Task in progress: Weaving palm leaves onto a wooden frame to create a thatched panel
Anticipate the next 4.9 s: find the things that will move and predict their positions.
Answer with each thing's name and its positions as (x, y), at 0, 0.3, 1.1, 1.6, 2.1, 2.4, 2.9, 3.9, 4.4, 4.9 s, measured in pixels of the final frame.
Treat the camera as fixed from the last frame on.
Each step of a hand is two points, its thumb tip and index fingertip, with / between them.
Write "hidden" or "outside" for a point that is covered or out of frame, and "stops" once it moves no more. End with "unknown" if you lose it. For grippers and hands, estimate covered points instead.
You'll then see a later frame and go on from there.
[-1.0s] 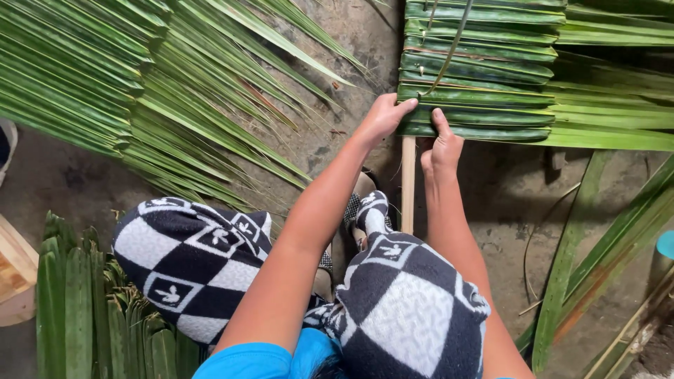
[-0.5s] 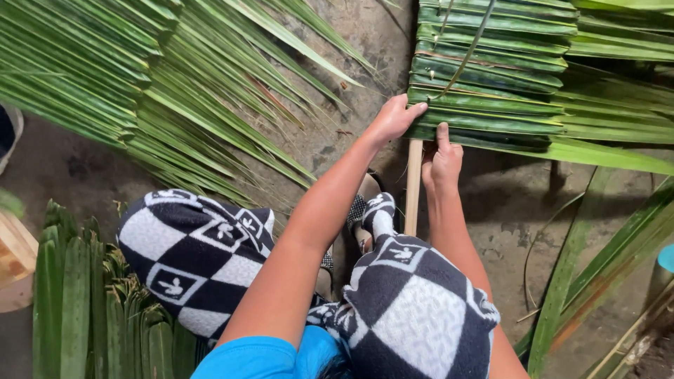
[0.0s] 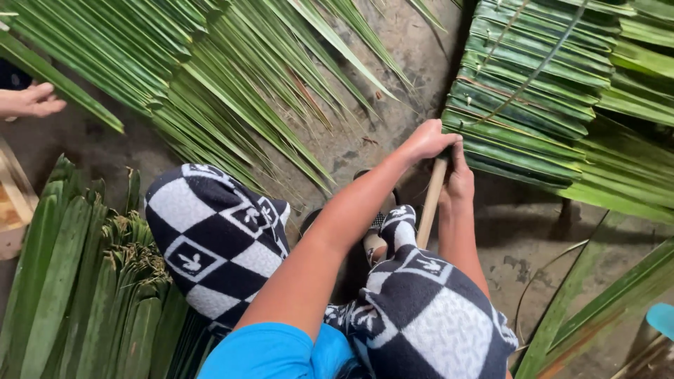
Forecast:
folded green palm leaf: (516, 172) (517, 169) (529, 175) (526, 164) (519, 169) (506, 167) (501, 165) (511, 166) (504, 171) (511, 174)
left hand: (462, 144)/(452, 145) (461, 130)/(451, 136) (474, 139)/(461, 147) (472, 138)/(456, 147) (464, 147)/(449, 149) (440, 145)/(427, 147) (436, 140)/(429, 144) (435, 144)/(426, 147) (440, 147)/(433, 150) (451, 147)/(437, 152)
right hand: (462, 145)/(445, 151) (466, 147)/(458, 143) (470, 141)/(460, 138) (488, 159)/(489, 172) (489, 158)/(479, 167) (510, 164)/(503, 177) (439, 148)/(430, 154) (488, 166)/(491, 172) (489, 168)/(490, 171) (452, 157)/(446, 160)

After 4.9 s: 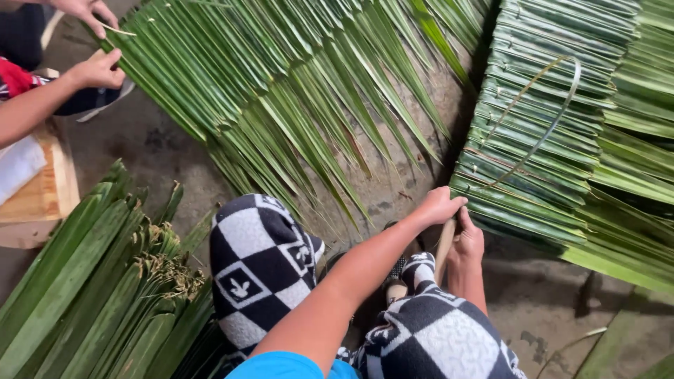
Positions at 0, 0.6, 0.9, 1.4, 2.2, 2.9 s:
folded green palm leaf: (521, 234) (518, 227) (517, 229) (512, 227) (517, 218) (516, 227)
thin stitching strip: (569, 97) (569, 97) (569, 97) (569, 97) (554, 114) (583, 164)
left hand: (467, 202)/(453, 205) (461, 197)/(444, 200) (458, 199)/(447, 201) (456, 196)/(445, 201) (486, 116)/(487, 113) (460, 186)/(457, 181)
right hand: (466, 212)/(460, 213) (483, 219)/(482, 228) (485, 220)/(483, 226) (459, 198)/(454, 204) (462, 197)/(456, 196) (461, 198)/(456, 205)

